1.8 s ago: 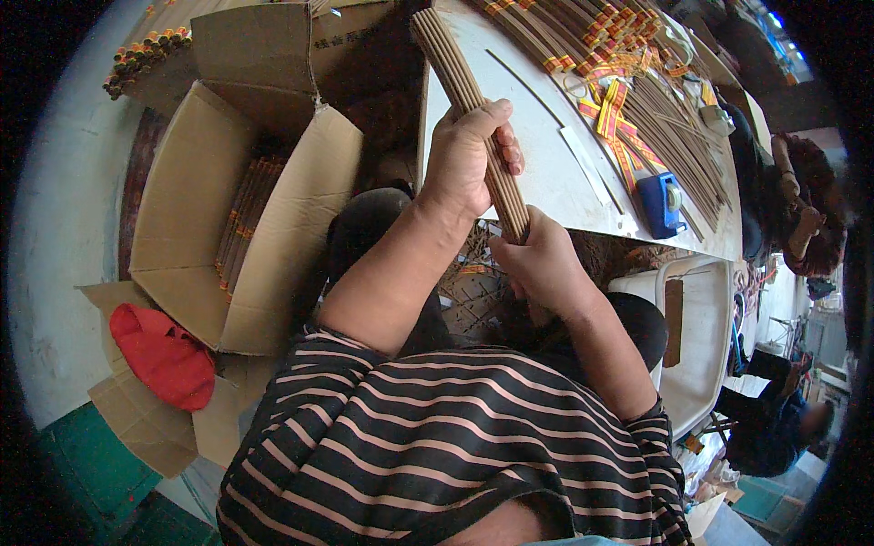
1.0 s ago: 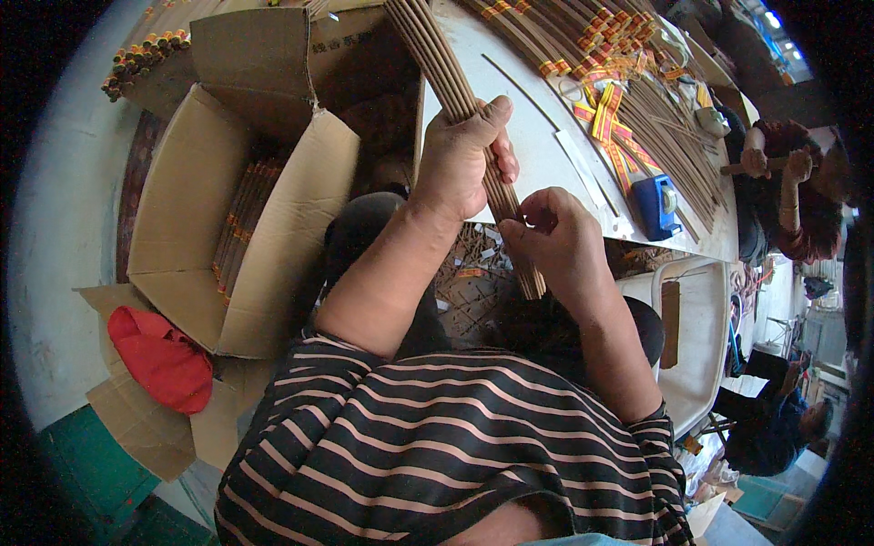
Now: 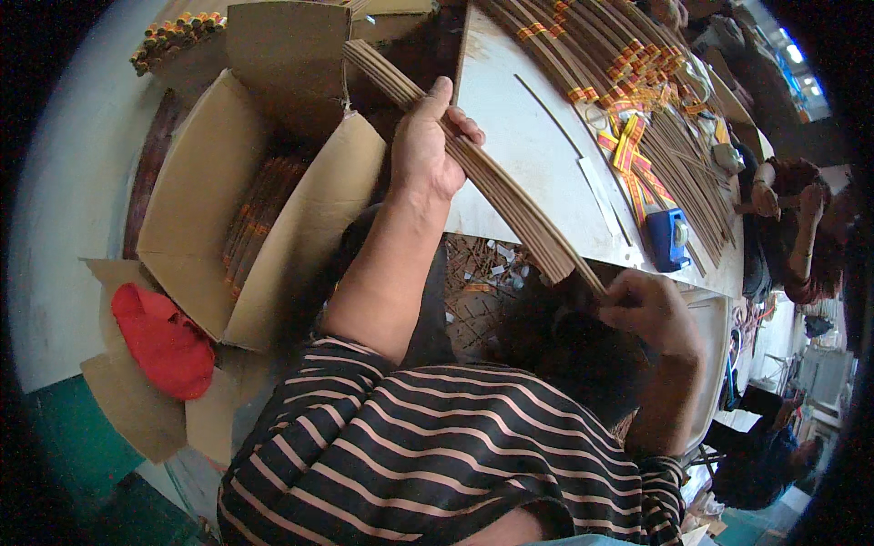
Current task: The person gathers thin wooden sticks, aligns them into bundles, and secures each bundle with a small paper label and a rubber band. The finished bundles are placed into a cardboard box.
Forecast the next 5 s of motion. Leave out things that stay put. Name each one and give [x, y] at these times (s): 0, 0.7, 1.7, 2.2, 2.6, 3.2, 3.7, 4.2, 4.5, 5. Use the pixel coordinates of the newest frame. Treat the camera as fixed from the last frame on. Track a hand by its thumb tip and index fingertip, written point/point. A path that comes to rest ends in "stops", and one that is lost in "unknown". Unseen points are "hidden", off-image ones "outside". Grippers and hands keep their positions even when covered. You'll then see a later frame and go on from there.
bundle of thin wooden sticks: [470, 157] [491, 164] [483, 149] [487, 151] [437, 137] [481, 148] [479, 165] [607, 117] [596, 121] [599, 157]
single thin wooden stick: [574, 259] [599, 161] [599, 161] [599, 161] [599, 161] hidden hidden hidden hidden hidden
single thin wooden stick: hidden hidden hidden [504, 182] [584, 267] [592, 155] hidden hidden hidden hidden
left hand: [441, 79]/[441, 105] [491, 97]/[476, 129] [494, 96]/[490, 144] [496, 99]/[494, 140] [409, 70]/[415, 106] [489, 93]/[473, 132] [464, 72]/[464, 113] [693, 152]/[666, 147] [670, 156]/[644, 151] [653, 22]/[625, 54]
right hand: [606, 316]/[609, 305] [570, 197]/[570, 192] [517, 229]/[546, 210] [521, 230]/[533, 223] [614, 324]/[622, 313] [564, 191]/[573, 179] [496, 259]/[509, 252] [539, 182]/[541, 168] [532, 183]/[537, 173] [541, 271]/[555, 275]

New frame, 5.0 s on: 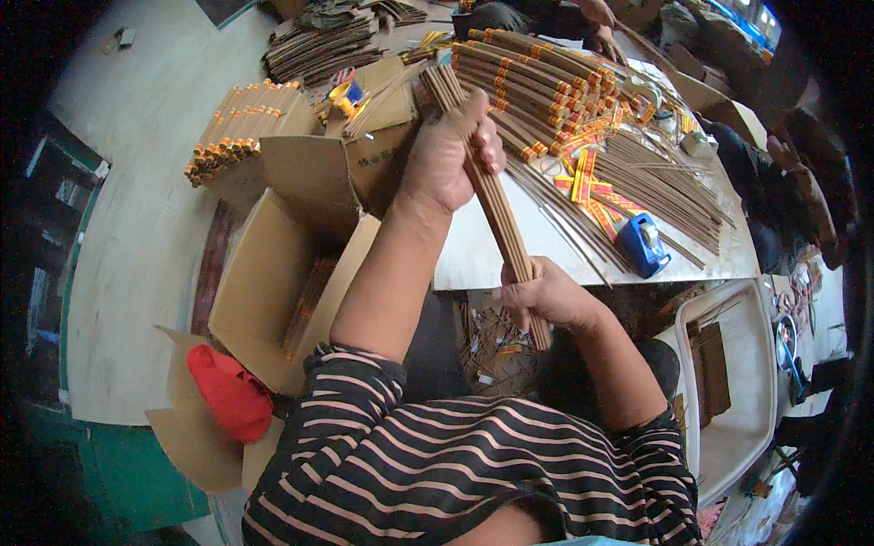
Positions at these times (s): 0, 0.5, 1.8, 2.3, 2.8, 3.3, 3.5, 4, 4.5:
bundle of thin wooden sticks: [492, 198] [494, 247] [488, 205] [502, 167] [581, 190] [604, 172] [586, 179] [496, 207] [484, 205]
left hand: [474, 90]/[476, 122] [443, 96]/[447, 129] [529, 198]/[513, 214] [553, 217]/[541, 212] [572, 230]/[571, 204] [569, 227]/[562, 207] [553, 253]/[545, 236] [526, 249]/[519, 249] [516, 248]/[510, 249]
right hand: [493, 296]/[510, 298] [498, 338]/[511, 339] [500, 312]/[508, 309] [515, 312]/[513, 275] [527, 187]/[545, 202] [559, 155]/[566, 174] [536, 165]/[554, 189] [606, 126]/[616, 135] [591, 169]/[600, 176]

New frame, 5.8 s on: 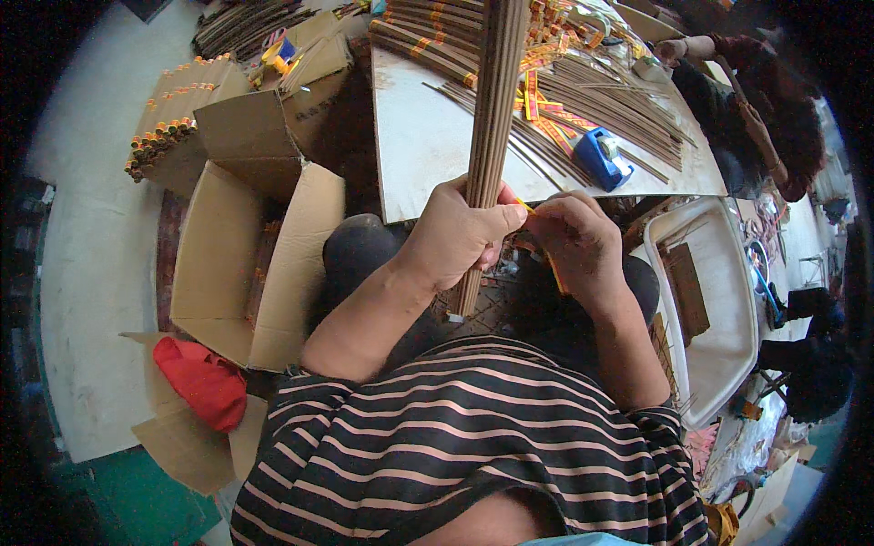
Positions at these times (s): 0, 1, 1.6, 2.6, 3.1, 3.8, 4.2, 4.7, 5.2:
bundle of thin wooden sticks: [486, 157] [494, 232] [486, 243] [503, 256] [506, 259] [513, 220] [538, 234] [555, 262] [562, 272]
red and yellow paper label: [544, 240] [476, 243] [472, 245] [491, 273] [490, 278] [500, 240] [517, 256] [532, 285] [536, 289]
left hand: [526, 209]/[515, 211] [493, 281]/[493, 270] [489, 295]/[485, 288] [480, 263]/[501, 293] [479, 260]/[489, 314] [489, 235]/[497, 241] [509, 258]/[508, 218] [525, 274]/[504, 224] [529, 271]/[538, 313]
right hand: [538, 222]/[542, 214] [483, 245]/[497, 254] [485, 245]/[501, 256] [493, 277]/[505, 281] [495, 280]/[506, 286] [503, 252]/[515, 250] [521, 269]/[513, 256] [536, 294]/[523, 270] [541, 310]/[530, 267]

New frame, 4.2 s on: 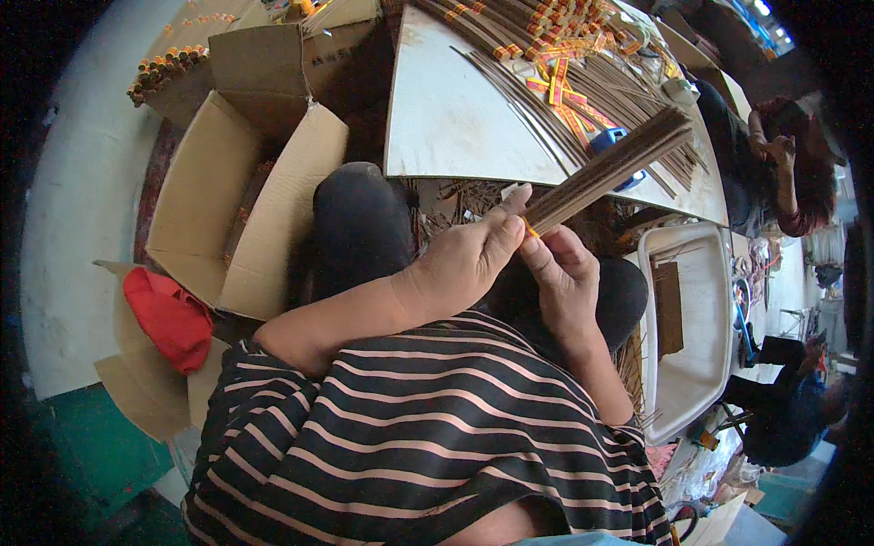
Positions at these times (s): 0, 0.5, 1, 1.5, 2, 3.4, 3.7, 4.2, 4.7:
bundle of thin wooden sticks: [549, 212] [563, 243] [570, 254] [549, 231] [548, 233] [534, 196] [539, 193] [546, 188] [551, 187]
red and yellow paper label: [529, 228] [539, 260] [542, 266] [522, 230] [520, 238] [515, 230] [519, 226] [518, 208] [516, 214]
left hand: [516, 229]/[520, 191] [534, 247]/[513, 196] [539, 244]/[535, 292] [520, 234]/[509, 253] [512, 251]/[527, 212] [493, 232]/[517, 175] [494, 228]/[518, 170] [516, 235]/[525, 170] [517, 242]/[541, 189]
right hand: [526, 244]/[518, 230] [538, 272]/[527, 245] [543, 288]/[536, 243] [528, 237]/[531, 232] [527, 236]/[526, 231] [515, 206]/[522, 203] [516, 210]/[525, 191] [524, 219]/[535, 178] [528, 237]/[539, 171]

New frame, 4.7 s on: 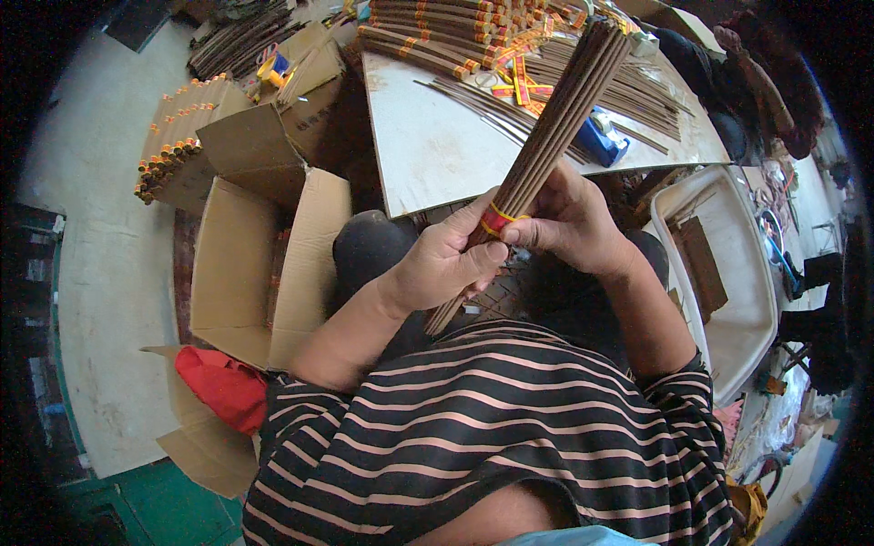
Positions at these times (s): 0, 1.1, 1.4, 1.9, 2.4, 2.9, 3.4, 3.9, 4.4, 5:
bundle of thin wooden sticks: [520, 187] [524, 163] [524, 149] [451, 86] [419, 85] stops
red and yellow paper label: [497, 221] [502, 199] [508, 195] [454, 103] [423, 101] stops
red and yellow paper label: [520, 81] [520, 81] [520, 81] [520, 81] [526, 85] [541, 41] [562, 18] [577, 13] [542, 15] [530, 17]
red and yellow paper label: hidden hidden hidden hidden hidden [544, 71] [559, 54] [562, 49] [537, 81] [537, 81]
left hand: [504, 247]/[517, 191] [490, 195]/[518, 187] [490, 192]/[520, 195] [439, 96]/[472, 110] [407, 98]/[437, 105] [410, 99]/[438, 106] stops
right hand: [510, 239]/[506, 177] [504, 218]/[519, 159] [505, 211]/[516, 161] [525, 104]/[527, 109] [521, 86]/[539, 93] [544, 42]/[548, 44] [569, 14]/[570, 17] [580, 13]/[581, 14] [542, 13]/[548, 19] [531, 11]/[535, 15]

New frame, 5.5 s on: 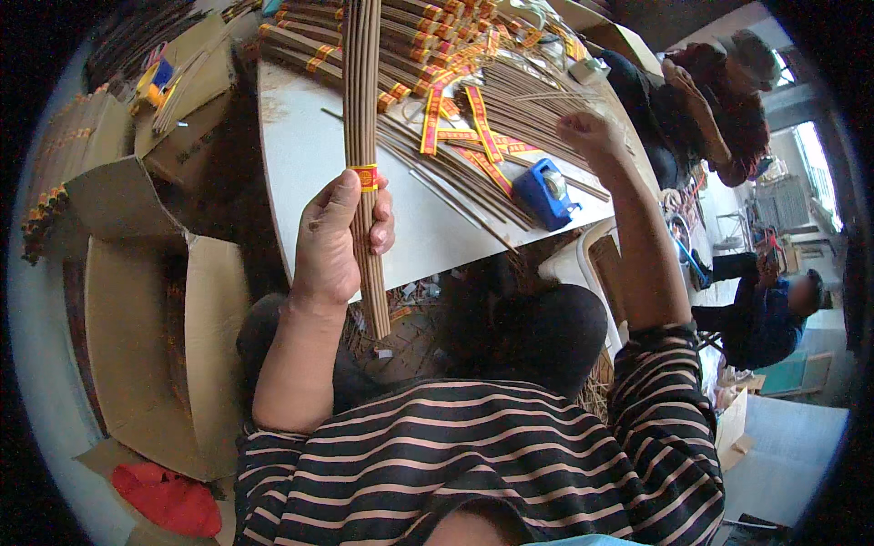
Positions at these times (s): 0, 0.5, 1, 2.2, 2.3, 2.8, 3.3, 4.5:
bundle of thin wooden sticks: [362, 164] [420, 181] [544, 161] [531, 157] [532, 156] [561, 180] [583, 277] [593, 300]
red and yellow paper label: [363, 177] [419, 198] [549, 156] [542, 143] [542, 144] [566, 177] [587, 278] [594, 300]
small piece of clear tape: hidden hidden hidden [560, 219] [554, 228] [622, 237] [604, 282] [591, 301]
left hand: [348, 174]/[383, 184] [405, 191]/[431, 204] [546, 144]/[552, 161] [544, 134]/[543, 151] [543, 134]/[542, 151] [567, 162]/[568, 181] [584, 263]/[584, 275] [596, 302]/[592, 309]
right hand: [554, 131]/[556, 132] [590, 204]/[591, 195] [556, 201]/[554, 201] [564, 224]/[560, 230] [560, 230]/[558, 236] [637, 239]/[627, 240] [614, 293]/[601, 287] [600, 319]/[607, 285]

